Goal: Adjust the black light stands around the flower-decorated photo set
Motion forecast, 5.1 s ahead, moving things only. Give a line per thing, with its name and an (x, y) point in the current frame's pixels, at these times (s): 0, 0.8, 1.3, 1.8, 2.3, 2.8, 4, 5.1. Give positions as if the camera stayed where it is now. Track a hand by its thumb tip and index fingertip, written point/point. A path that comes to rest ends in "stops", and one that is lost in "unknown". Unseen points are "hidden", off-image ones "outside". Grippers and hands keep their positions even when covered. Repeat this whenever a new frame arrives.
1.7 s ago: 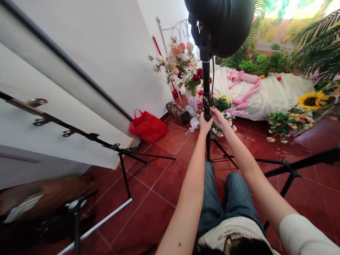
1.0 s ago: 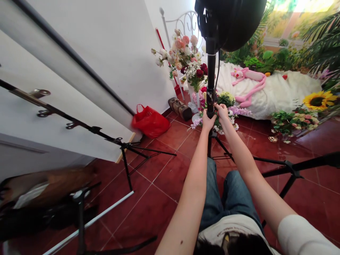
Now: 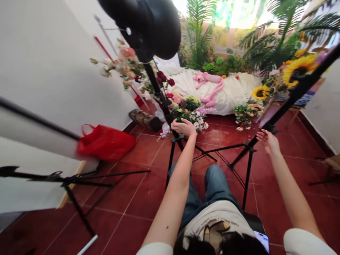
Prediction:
black light stand with studio lamp: (287, 105) (281, 110) (280, 110) (282, 110) (281, 110) (282, 109) (277, 114) (278, 115)
left hand: (181, 121)/(180, 118) (282, 114)/(276, 121) (282, 114)/(276, 121) (283, 115)/(275, 121) (284, 116)/(277, 120) (283, 118)/(276, 120) (278, 122)/(275, 122) (280, 121)/(276, 123)
right hand: (265, 131)/(262, 131) (279, 139)/(277, 139) (274, 128)/(274, 132) (270, 127)/(275, 132) (288, 118)/(289, 111) (283, 93)/(289, 78) (277, 131)/(278, 121) (269, 126)/(275, 138)

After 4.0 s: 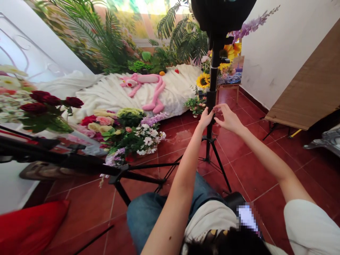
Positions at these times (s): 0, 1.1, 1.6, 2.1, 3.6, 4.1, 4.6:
black light stand with studio lamp: (66, 161) (66, 161) (66, 161) (66, 161) (32, 145) (38, 145) (37, 147)
black light stand with studio lamp: (211, 101) (211, 102) (210, 102) (211, 102) (192, 132) stops
left hand: (216, 107)/(215, 108) (216, 107)/(215, 109) (215, 107)/(215, 108) (213, 110)/(212, 108) (68, 153)/(61, 154) stops
right hand: (216, 118)/(213, 108) (210, 115)/(219, 124) (216, 116)/(216, 125) (216, 116)/(217, 125) (63, 145)/(80, 151) (61, 144)/(74, 152) (54, 144)/(74, 150)

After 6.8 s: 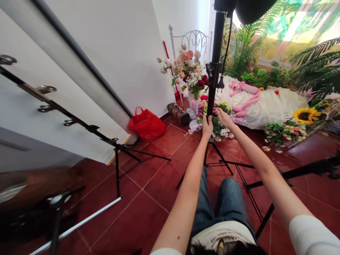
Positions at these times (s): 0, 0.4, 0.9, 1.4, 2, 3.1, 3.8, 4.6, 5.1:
black light stand with studio lamp: (211, 101) (211, 102) (210, 102) (211, 105) (211, 106) (223, 114) (265, 122) stops
black light stand with studio lamp: (316, 167) (316, 167) (316, 167) (316, 167) (316, 167) (316, 167) outside outside outside
left hand: (209, 114)/(210, 114) (209, 115)/(210, 114) (210, 115)/(210, 115) (210, 115)/(210, 114) (210, 115)/(210, 114) (210, 119)/(204, 119) outside/(334, 154) (339, 160)/(334, 157) outside/(336, 157)
right hand: (214, 109)/(213, 111) (215, 109)/(216, 110) (209, 113)/(214, 114) (215, 113)/(214, 112) (211, 109)/(217, 114) (278, 171)/(277, 170) (325, 206)/(321, 204) (334, 178)/(331, 175) (331, 175)/(322, 172)

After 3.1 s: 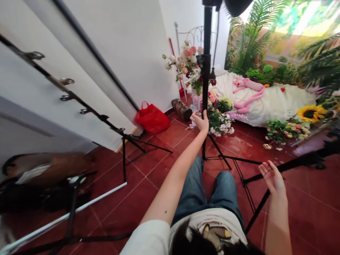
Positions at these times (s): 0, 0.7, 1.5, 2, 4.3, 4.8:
black light stand with studio lamp: (205, 99) (245, 108) stops
black light stand with studio lamp: (309, 157) outside outside outside outside outside
left hand: (206, 111)/(200, 111) (333, 154)/(328, 148) (331, 154)/(328, 152) (335, 155)/(329, 152) (332, 157)/(328, 154) (339, 155)/(326, 156)
right hand: (269, 163)/(268, 162) (310, 197)/(307, 195) (323, 171)/(321, 168) (319, 168)/(312, 165) (337, 128)/(338, 127) (338, 124)/outside

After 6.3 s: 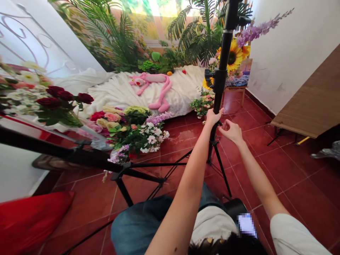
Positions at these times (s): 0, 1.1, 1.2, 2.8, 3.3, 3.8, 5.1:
black light stand with studio lamp: (59, 152) (59, 152) (59, 152) outside outside outside outside
black light stand with studio lamp: (217, 101) (217, 102) (216, 103) (184, 136) stops
left hand: (224, 109)/(219, 115) (223, 111)/(220, 113) (214, 118)/(213, 118) (4, 148)/(61, 147) (3, 151)/(61, 147) (3, 151)/(61, 149) unknown
right hand: (217, 126)/(223, 128) (216, 117)/(222, 129) (215, 116)/(221, 128) (114, 125)/(130, 134) unknown

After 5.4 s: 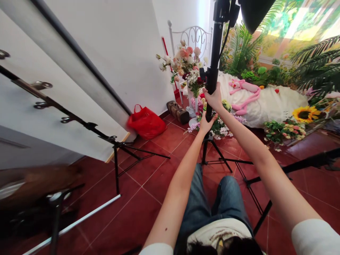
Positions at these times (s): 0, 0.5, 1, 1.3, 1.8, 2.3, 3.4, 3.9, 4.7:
black light stand with studio lamp: (210, 101) (209, 102) (209, 104) (209, 104) (209, 104) (209, 103) (209, 105) (213, 113) (213, 113)
black light stand with studio lamp: (314, 159) (314, 159) (314, 159) (314, 159) (314, 159) (314, 159) (314, 159) (314, 159) outside
left hand: (217, 114)/(211, 113) (213, 119)/(209, 114) stops
right hand: (199, 87)/(204, 83) (202, 111)/(206, 104) (213, 109)/(213, 110) (211, 108)/(215, 105) (210, 109)/(212, 109) (213, 104)/(215, 109) (275, 151)/(277, 150) (330, 170)/(324, 170) (328, 161)/(332, 168)

